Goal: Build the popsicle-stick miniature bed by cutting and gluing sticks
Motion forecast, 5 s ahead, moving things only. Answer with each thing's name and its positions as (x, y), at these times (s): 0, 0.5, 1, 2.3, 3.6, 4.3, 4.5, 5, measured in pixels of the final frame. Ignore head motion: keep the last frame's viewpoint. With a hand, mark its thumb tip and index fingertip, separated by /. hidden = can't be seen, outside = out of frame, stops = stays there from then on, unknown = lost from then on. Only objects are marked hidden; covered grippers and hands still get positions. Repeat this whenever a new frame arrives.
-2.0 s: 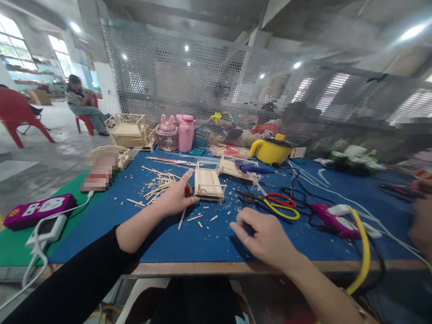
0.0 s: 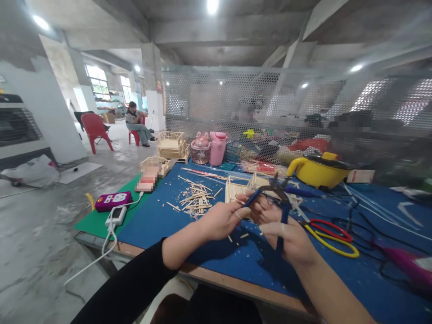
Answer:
blue-handled cutting pliers: (273, 194) (291, 184) (283, 192) (244, 218) (236, 229) (231, 233) (229, 231) (236, 223)
thin wooden stick: hidden hidden (204, 199) (214, 215) (221, 222) (218, 226) (217, 226) (221, 216)
left hand: (244, 207)/(243, 218) (199, 206)/(207, 205) (206, 202)/(206, 206) (221, 222)/(221, 222) (226, 226)/(225, 241) (227, 222)/(222, 245) (225, 224)/(221, 243) (222, 220)/(219, 236)
right hand: (259, 224)/(248, 198) (282, 203)/(267, 181) (285, 220)/(261, 194) (259, 236)/(239, 214) (250, 242)/(233, 231) (244, 247)/(230, 231) (240, 247)/(227, 227) (250, 239)/(235, 226)

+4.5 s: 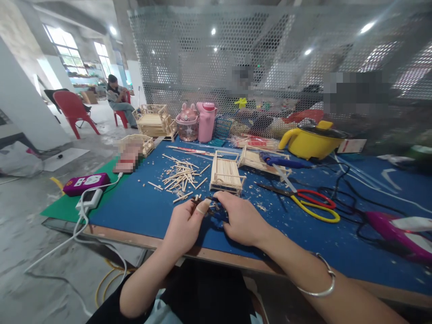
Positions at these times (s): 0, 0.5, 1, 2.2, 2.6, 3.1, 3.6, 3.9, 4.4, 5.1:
blue-handled cutting pliers: (215, 206) (222, 197) (219, 199) (213, 206) (214, 203) (218, 198) (257, 215) (281, 228) (285, 224) (295, 217)
thin wooden stick: (200, 202) (203, 191) (206, 193) (201, 197) (198, 195) (187, 179) (188, 188) (199, 188) (237, 167) (227, 175)
left hand: (207, 199)/(203, 217) (203, 195)/(200, 212) (203, 199)/(198, 217) (200, 195)/(198, 214) (197, 196)/(197, 214) (190, 182)/(191, 175) (195, 187)/(193, 188) (205, 191)/(202, 187) (235, 166)/(235, 166) (228, 176)/(229, 168)
right hand: (224, 220)/(212, 202) (235, 212)/(219, 201) (233, 216)/(216, 199) (223, 217)/(211, 196) (222, 217)/(210, 194) (230, 211)/(215, 193) (258, 227)/(258, 206) (272, 206)/(280, 197) (235, 170)/(234, 169) (231, 178)/(230, 181)

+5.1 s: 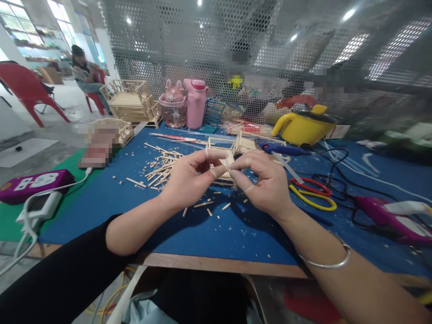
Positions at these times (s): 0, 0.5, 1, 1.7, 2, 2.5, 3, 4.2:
left hand: (228, 168)/(228, 157) (204, 173)/(203, 143) (214, 177)/(209, 145) (214, 172)/(210, 145) (215, 171)/(210, 146) (215, 172)/(213, 150) (209, 178)/(210, 147) (209, 178)/(211, 146)
right hand: (231, 170)/(231, 173) (226, 172)/(227, 174) (222, 173)/(220, 171) (222, 172)/(223, 175) (238, 170)/(234, 155) (217, 171)/(214, 155) (219, 171)/(214, 158) (221, 171)/(218, 153)

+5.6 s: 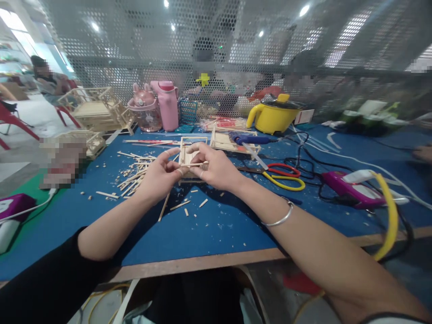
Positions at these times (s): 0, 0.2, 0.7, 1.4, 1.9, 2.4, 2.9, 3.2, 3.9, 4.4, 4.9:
left hand: (193, 169)/(183, 150) (190, 169)/(182, 150) (188, 172)/(179, 144) (187, 176)/(181, 145) (186, 169)/(179, 145) (187, 169)/(182, 149) (187, 173)/(178, 144) (185, 169)/(181, 145) (188, 168)/(182, 148) (190, 168)/(183, 148) (186, 179)/(183, 147)
right hand: (193, 169)/(187, 155) (193, 169)/(187, 155) (192, 170)/(187, 155) (191, 168)/(184, 155) (192, 168)/(184, 155) (194, 168)/(185, 155) (192, 169)/(184, 156) (194, 167)/(185, 152) (248, 197)/(234, 187) (193, 170)/(187, 163) (195, 170)/(186, 160)

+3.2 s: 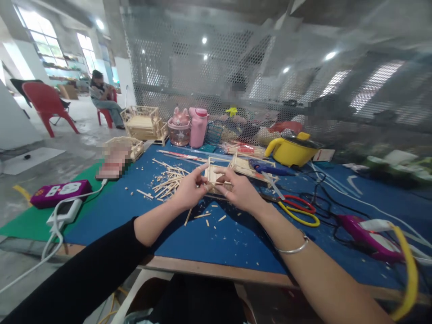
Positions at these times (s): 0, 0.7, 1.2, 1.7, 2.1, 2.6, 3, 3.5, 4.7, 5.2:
right hand: (219, 186)/(214, 173) (263, 223)/(249, 211) (217, 189)/(213, 182) (219, 189)/(212, 179) (220, 188)/(212, 172) (219, 187)/(212, 169) (218, 187)/(211, 170) (219, 188)/(212, 170) (222, 190)/(215, 167) (233, 191)/(221, 177)

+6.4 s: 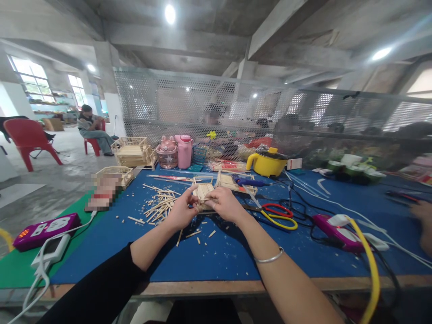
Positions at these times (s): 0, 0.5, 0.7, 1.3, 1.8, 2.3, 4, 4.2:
blue hot glue gun: (252, 182) (252, 182) (252, 182) (252, 182) (252, 182) (252, 182) (251, 168) (254, 193)
left hand: (203, 209)/(199, 187) (201, 207)/(198, 185) (202, 205)/(200, 184) (201, 205)/(199, 185) (193, 207)/(193, 183) (196, 202)/(200, 188) (192, 190)/(193, 196) (191, 189)/(192, 195)
right hand: (205, 203)/(205, 204) (205, 203)/(204, 203) (205, 202)/(205, 203) (210, 203)/(204, 186) (206, 202)/(202, 188) (210, 202)/(206, 185) (248, 172)/(247, 179) (248, 198)/(246, 206)

